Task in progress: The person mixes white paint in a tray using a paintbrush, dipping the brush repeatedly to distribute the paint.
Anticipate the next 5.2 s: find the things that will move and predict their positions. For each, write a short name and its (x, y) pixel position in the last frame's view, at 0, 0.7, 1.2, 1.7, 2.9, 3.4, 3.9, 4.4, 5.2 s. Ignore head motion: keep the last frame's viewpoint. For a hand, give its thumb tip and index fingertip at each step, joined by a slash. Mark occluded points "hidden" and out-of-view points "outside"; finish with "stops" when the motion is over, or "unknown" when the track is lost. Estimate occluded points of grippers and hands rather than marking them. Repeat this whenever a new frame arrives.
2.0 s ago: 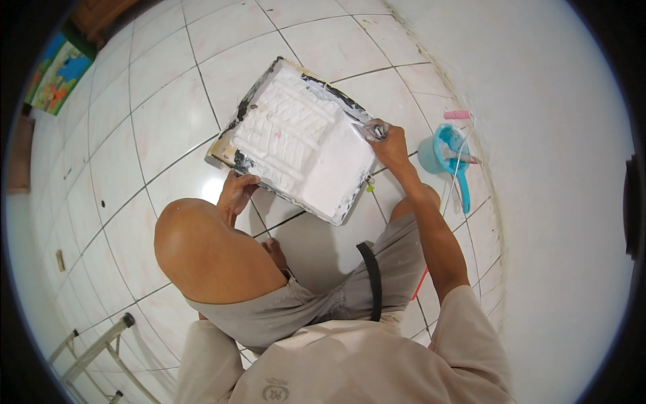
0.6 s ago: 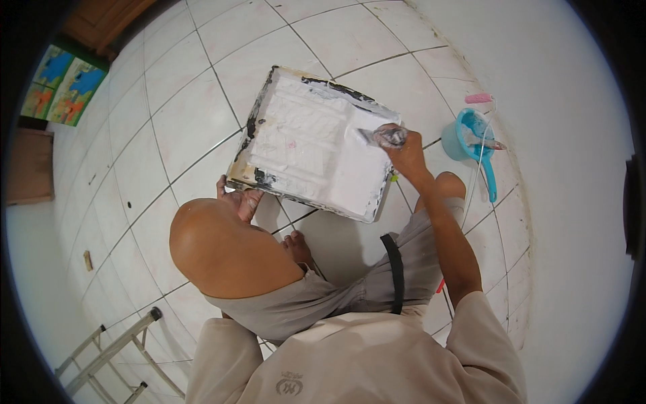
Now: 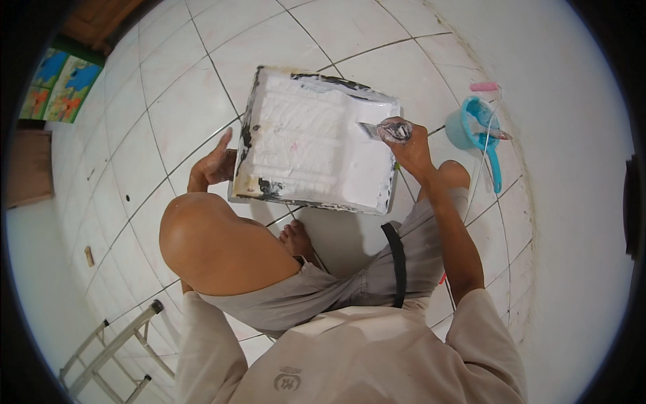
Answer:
paint-covered roller tray: (315, 140) (318, 154) stops
paint-stained paintbrush: (385, 130) (385, 121) (387, 121) (396, 122) (378, 122) (374, 123) (380, 131) (386, 126) (386, 144)
left hand: (227, 128)/(254, 156) (217, 145)/(259, 158) (235, 134)/(258, 156) (244, 145)/(254, 158) (253, 93)/(251, 134) (251, 94)/(242, 128) (251, 94)/(247, 126) (253, 97)/(241, 128) (257, 97)/(252, 125)
right hand: (384, 131)/(386, 125) (383, 121)/(390, 118) (384, 120)/(388, 118) (392, 123)/(397, 120) (376, 123)/(377, 119) (372, 128)/(371, 120) (377, 133)/(380, 126) (378, 131)/(382, 125) (383, 147)/(387, 143)

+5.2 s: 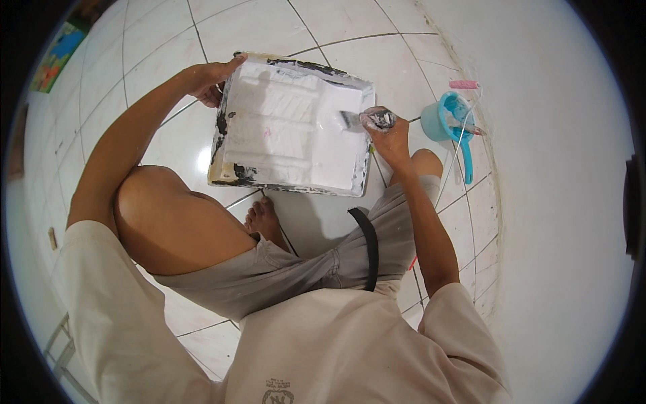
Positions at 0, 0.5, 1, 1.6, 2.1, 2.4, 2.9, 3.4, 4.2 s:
paint-stained paintbrush: (366, 119) (367, 119) (358, 147) (356, 172) (356, 166) (350, 170) (344, 173) (356, 168) (366, 135)
right hand: (363, 121)/(368, 118) (363, 118)/(369, 120) (353, 148)/(357, 148) (354, 172)/(356, 168) (354, 168)/(356, 165) (345, 168)/(351, 167) (342, 172)/(345, 167) (352, 173)/(354, 164) (364, 136)/(367, 132)

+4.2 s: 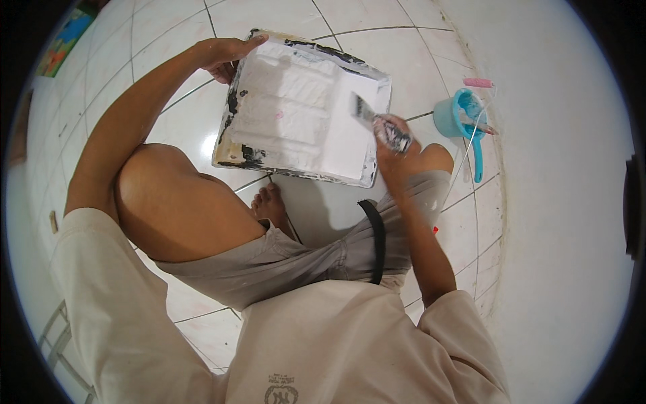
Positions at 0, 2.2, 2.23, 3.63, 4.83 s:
paint-stained paintbrush: (380, 123) (354, 121) (363, 119) (369, 77) (324, 136)
right hand: (378, 124)/(381, 120) (354, 125)/(355, 115) (356, 123)/(357, 114) (364, 81)/(367, 74) (320, 142)/(320, 132)

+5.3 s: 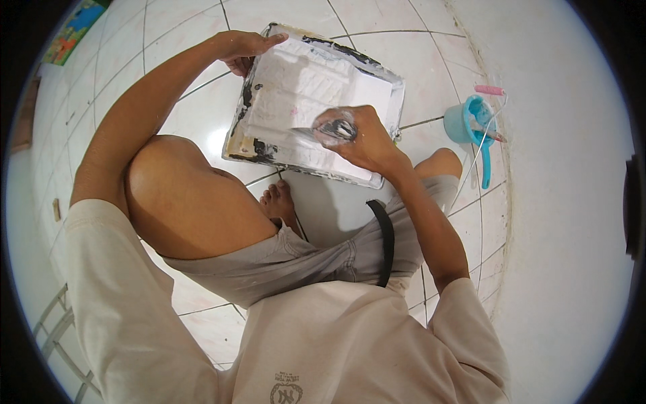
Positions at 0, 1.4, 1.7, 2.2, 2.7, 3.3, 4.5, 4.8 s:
paint-stained paintbrush: (326, 130) (391, 128) (388, 124) (384, 142) (383, 157) (382, 160) (389, 148) (389, 141)
right hand: (323, 138)/(322, 126) (390, 128)/(393, 123) (384, 124)/(389, 122) (380, 141)/(385, 140) (378, 156)/(384, 155) (376, 161)/(382, 160) (386, 146)/(390, 147) (385, 142)/(389, 139)

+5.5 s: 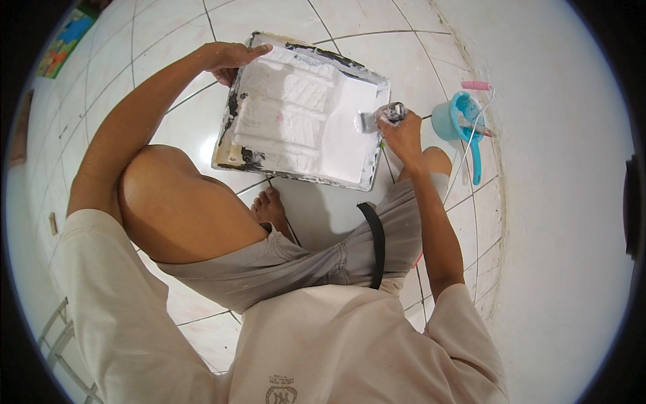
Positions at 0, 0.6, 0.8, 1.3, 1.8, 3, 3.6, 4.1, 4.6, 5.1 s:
paint-stained paintbrush: (383, 116) (382, 107) (385, 98) (386, 90) (379, 91) (382, 98) (373, 125) (354, 167) (362, 174) (379, 160)
left hand: (274, 47)/(249, 71) (276, 47)/(246, 76) (275, 49)/(248, 76) (274, 50)/(246, 78) (273, 49)/(243, 83) (274, 50)/(245, 79) (272, 51)/(244, 79) (274, 50)/(247, 78) (274, 50)/(243, 79) (274, 49)/(248, 75)
right hand: (380, 118)/(383, 115) (380, 107)/(384, 105) (382, 99)/(387, 98) (380, 92)/(386, 94) (376, 94)/(382, 92) (378, 102)/(380, 96) (372, 129)/(373, 124) (352, 173)/(354, 162) (361, 174)/(360, 165) (372, 167)/(373, 159)

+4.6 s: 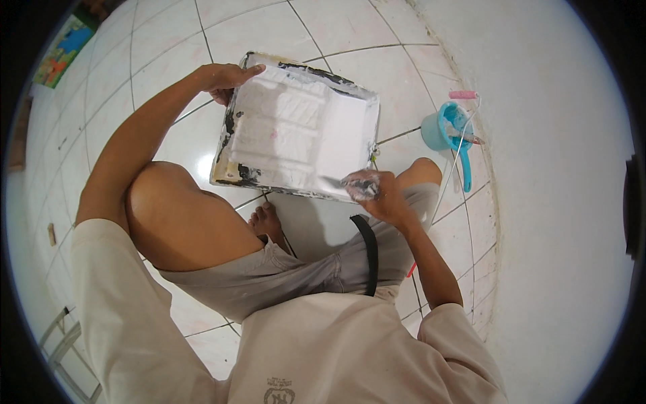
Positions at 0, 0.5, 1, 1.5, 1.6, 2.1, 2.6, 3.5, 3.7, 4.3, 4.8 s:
paint-stained paintbrush: (353, 186) (369, 172) (361, 173) (363, 163) (368, 157) (365, 173) (373, 128) (374, 112) (366, 119) (361, 115) (367, 114)
right hand: (353, 186)/(352, 177) (363, 179)/(364, 171) (359, 177)/(362, 169) (357, 166)/(361, 161) (363, 158)/(367, 155) (360, 175)/(364, 170) (369, 129)/(374, 129) (370, 114)/(372, 109) (365, 119)/(365, 113) (358, 120)/(357, 111) (367, 122)/(365, 112)

